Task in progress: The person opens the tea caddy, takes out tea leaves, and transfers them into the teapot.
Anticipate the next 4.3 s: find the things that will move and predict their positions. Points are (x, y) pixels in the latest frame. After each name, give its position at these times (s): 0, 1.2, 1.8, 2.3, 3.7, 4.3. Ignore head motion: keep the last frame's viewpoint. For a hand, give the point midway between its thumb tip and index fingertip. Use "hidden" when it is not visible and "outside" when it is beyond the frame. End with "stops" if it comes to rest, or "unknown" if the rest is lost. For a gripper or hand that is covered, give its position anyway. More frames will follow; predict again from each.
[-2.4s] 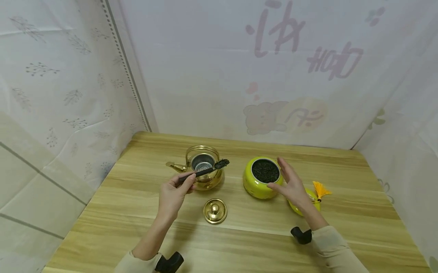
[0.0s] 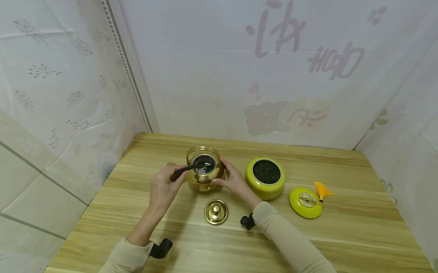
dark tea scoop: (188, 168) (184, 167) (183, 169) (198, 169) (246, 171) (251, 168)
left hand: (180, 171) (174, 172) (167, 174) (182, 174) (236, 169) (247, 168)
right hand: (212, 170) (212, 170) (213, 169) (237, 171) (272, 177) (273, 178)

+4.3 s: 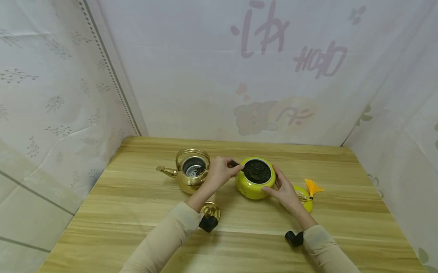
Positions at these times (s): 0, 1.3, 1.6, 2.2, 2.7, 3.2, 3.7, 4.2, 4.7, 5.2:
dark tea scoop: (241, 168) (244, 173) (246, 174) (244, 175) (242, 174) (240, 172) (236, 170) (225, 170) (196, 174) (179, 177)
left hand: (237, 168) (240, 174) (245, 175) (243, 176) (237, 174) (231, 171) (225, 171) (211, 171) (180, 177) (163, 180)

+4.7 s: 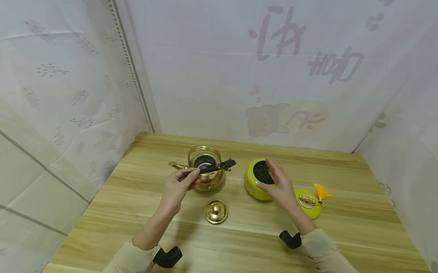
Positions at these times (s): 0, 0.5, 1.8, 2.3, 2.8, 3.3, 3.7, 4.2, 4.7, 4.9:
dark tea scoop: (208, 170) (191, 172) (186, 168) (186, 166) (186, 166) (187, 166) (187, 167) (187, 168) stops
left hand: (193, 172) (177, 174) (171, 171) (172, 168) (172, 168) (175, 170) (175, 172) (174, 173) (171, 174) (168, 176)
right hand: (257, 172) (229, 171) (211, 168) stops

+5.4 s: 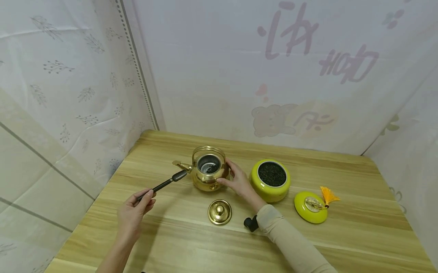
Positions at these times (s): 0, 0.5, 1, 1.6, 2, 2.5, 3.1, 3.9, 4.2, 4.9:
dark tea scoop: (162, 186) (153, 194) (157, 196) (162, 198) stops
gold teapot lid: (220, 212) (220, 212) (220, 212) (220, 212) (220, 212) (220, 212) (220, 212) (219, 211) (210, 205) (205, 166)
left hand: (146, 191) (140, 197) (144, 202) (148, 206) (150, 208) (170, 202) (210, 211) (214, 211) (204, 205) (195, 163)

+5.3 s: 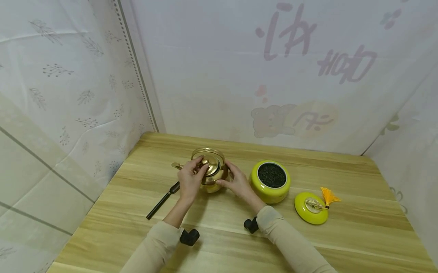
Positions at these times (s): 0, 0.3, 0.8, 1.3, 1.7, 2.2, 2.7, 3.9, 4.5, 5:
left hand: (200, 161) (201, 160) (203, 161) (204, 161) (204, 162) (204, 162) (203, 161) (203, 162) (195, 167) (202, 179)

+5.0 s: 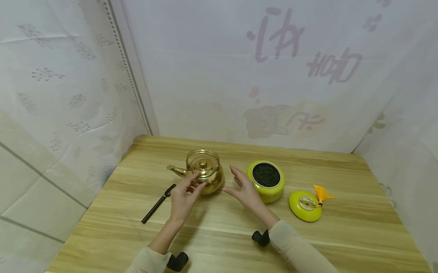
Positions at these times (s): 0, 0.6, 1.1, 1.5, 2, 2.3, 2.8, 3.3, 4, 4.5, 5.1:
yellow caddy lid with tassel: (305, 206) (305, 206) (305, 206) (305, 206) (305, 206) (305, 204) (304, 204) (305, 204) (306, 195) (296, 174) (270, 171)
left hand: (197, 180) (226, 184) (241, 181) (246, 179) unknown
right hand: (221, 178) (256, 190) (289, 193) (305, 198) (303, 201) (303, 202) (303, 203) (303, 203) (308, 194) (297, 172) (269, 168)

